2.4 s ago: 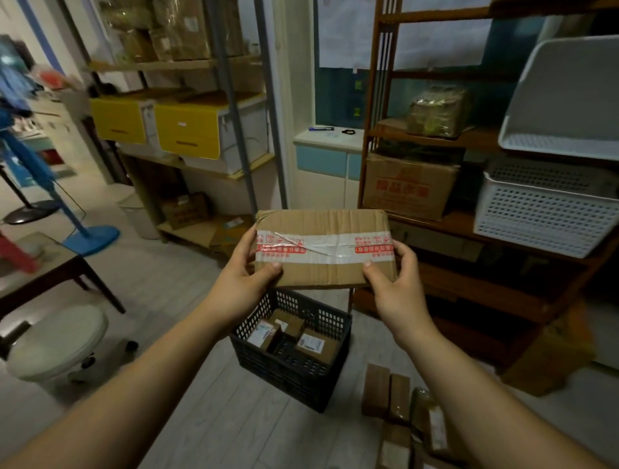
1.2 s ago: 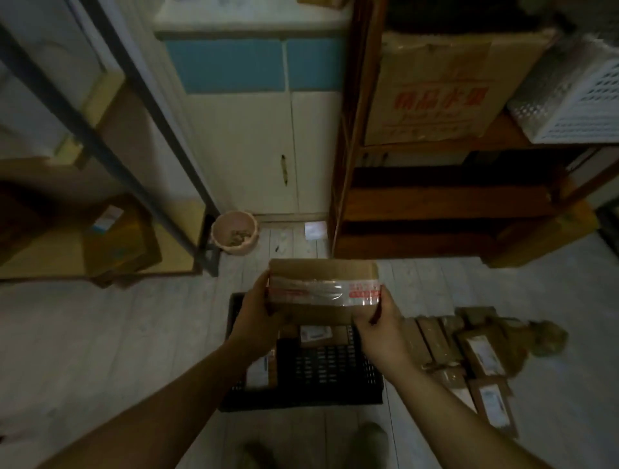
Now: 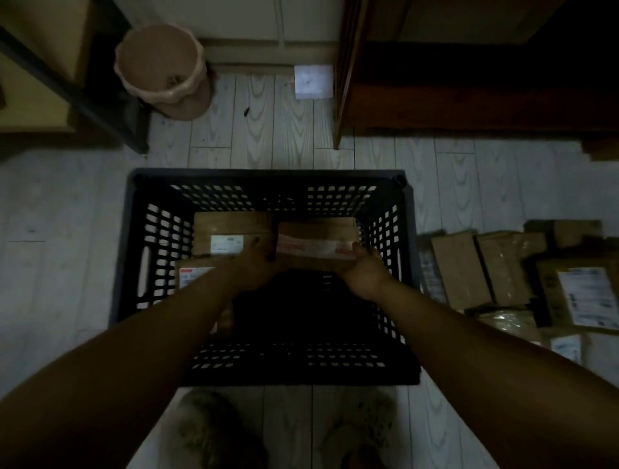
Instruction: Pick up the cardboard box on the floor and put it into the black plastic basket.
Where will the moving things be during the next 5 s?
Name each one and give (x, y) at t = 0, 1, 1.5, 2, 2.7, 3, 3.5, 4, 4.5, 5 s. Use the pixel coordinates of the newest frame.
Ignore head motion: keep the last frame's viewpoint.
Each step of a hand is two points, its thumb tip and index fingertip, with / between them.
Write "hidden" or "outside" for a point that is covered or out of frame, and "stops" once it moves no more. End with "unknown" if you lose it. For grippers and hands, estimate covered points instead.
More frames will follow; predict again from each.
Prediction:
cardboard box with label and black handwriting: (580, 293) (580, 293) (580, 293) (580, 293) (580, 293) (580, 293) (591, 285) outside hidden hidden

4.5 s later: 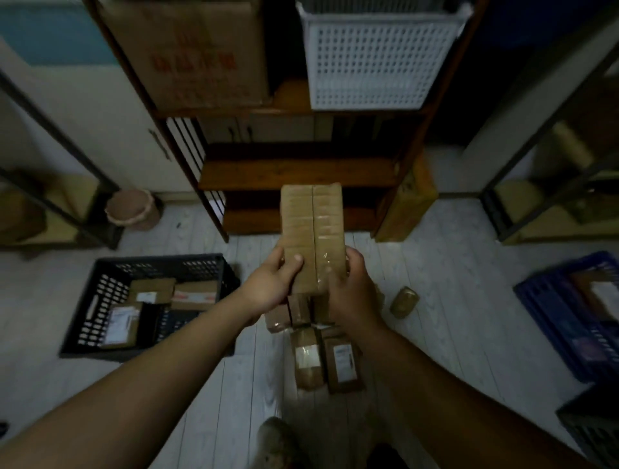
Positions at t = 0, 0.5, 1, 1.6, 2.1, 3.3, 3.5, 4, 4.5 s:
cardboard box with label and black handwriting: (313, 238) (253, 222) outside outside outside (149, 312) (152, 316) (155, 321) (155, 323)
left hand: (297, 250)/(296, 232) (247, 276)/(207, 237) outside outside outside (135, 324)/(140, 313) (135, 333)/(139, 317) (129, 343)/(141, 327) (127, 347)/(141, 330)
right hand: (330, 263)/(336, 242) (288, 254)/(317, 212) outside outside outside (137, 327)/(158, 309) (149, 337)/(161, 314) (161, 339)/(165, 325) (158, 344)/(165, 338)

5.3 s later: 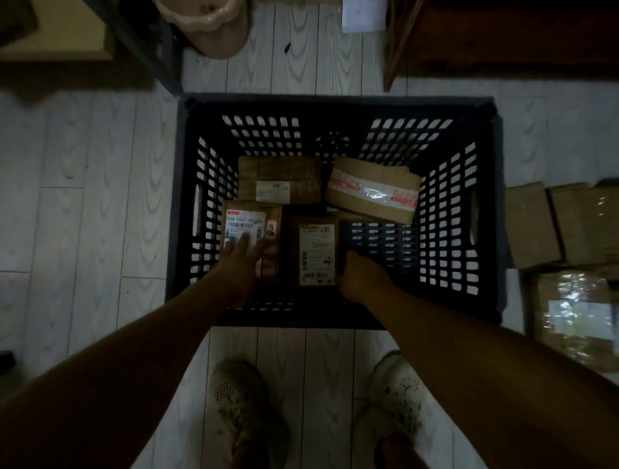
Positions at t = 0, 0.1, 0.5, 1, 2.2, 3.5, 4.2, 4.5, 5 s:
left hand: (268, 280)/(266, 232) (267, 283)/(252, 228) unknown

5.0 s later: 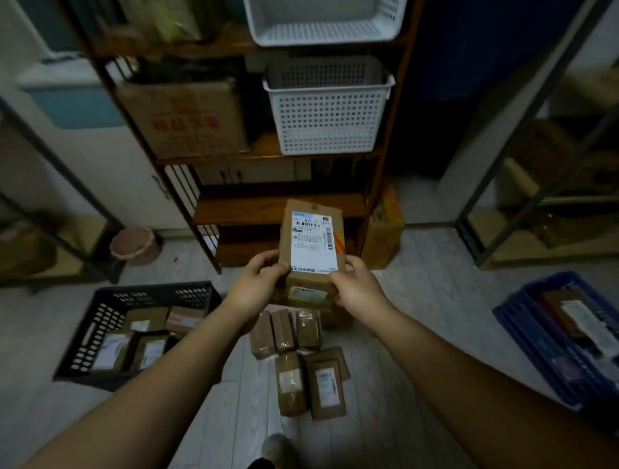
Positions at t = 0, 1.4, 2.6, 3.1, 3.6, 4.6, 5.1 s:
cardboard box with yellow tape and label: (312, 251) outside (138, 317) (168, 340) (174, 336) (177, 352) (177, 352)
left hand: (285, 262)/(282, 249) outside (118, 329)/(127, 318) (125, 360)/(128, 336) (124, 360)/(127, 344) (51, 347)/(56, 326) outside/(15, 290)
right hand: (326, 269)/(334, 252) outside (111, 329)/(149, 307) (144, 355)/(173, 335) (150, 356)/(178, 331) (111, 333)/(133, 331) (44, 351)/(106, 343)

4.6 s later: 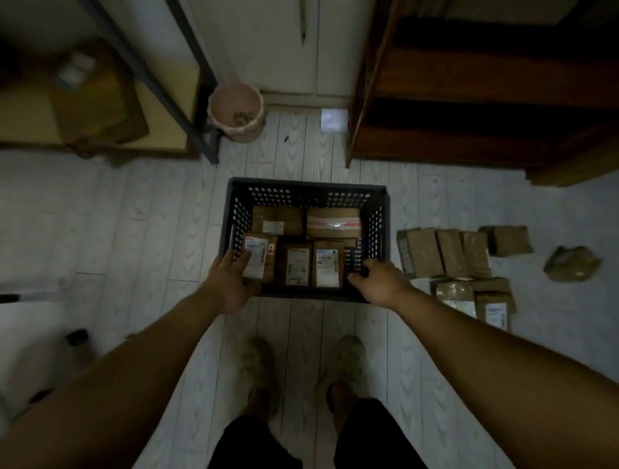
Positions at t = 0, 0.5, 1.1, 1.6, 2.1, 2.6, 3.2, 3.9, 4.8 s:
flat cardboard box with white label: (496, 315) (496, 315) (496, 315) (496, 315) (496, 315) (496, 315) (497, 324) (549, 315) hidden
left hand: (262, 282)/(247, 247) (380, 352)/(363, 250) unknown
right hand: (347, 274)/(358, 267) (553, 435)/(570, 381) unknown

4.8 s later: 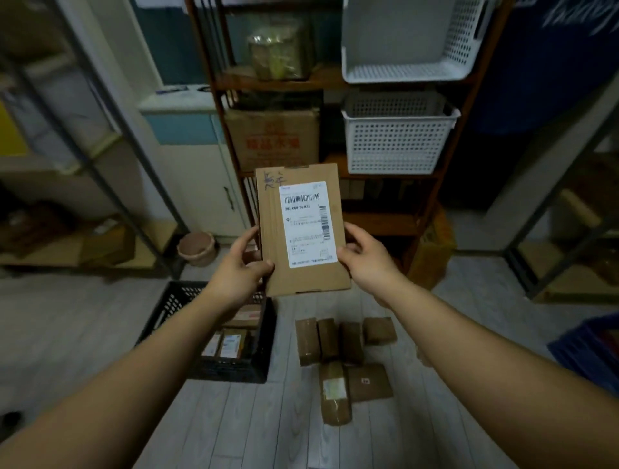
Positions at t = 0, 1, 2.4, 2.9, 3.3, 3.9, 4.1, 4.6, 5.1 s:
flat cardboard box with white label: (303, 229) (70, 237) (161, 252) (200, 305) (205, 309) (204, 309) (203, 307) (202, 313) (200, 312)
left hand: (271, 262)/(258, 224) (40, 268)/(43, 234) (139, 251)/(143, 246) (180, 307)/(184, 304) (187, 313)/(190, 306) (191, 311)/(194, 303) (185, 310)/(189, 302) (193, 318)/(194, 312) (163, 289)/(164, 290)
right hand: (335, 247)/(340, 218) (98, 245)/(115, 212) (176, 261)/(184, 259) (211, 311)/(219, 312) (214, 318)/(224, 316) (212, 319)/(221, 314) (210, 318)/(221, 310) (214, 324)/(223, 318) (197, 287)/(205, 290)

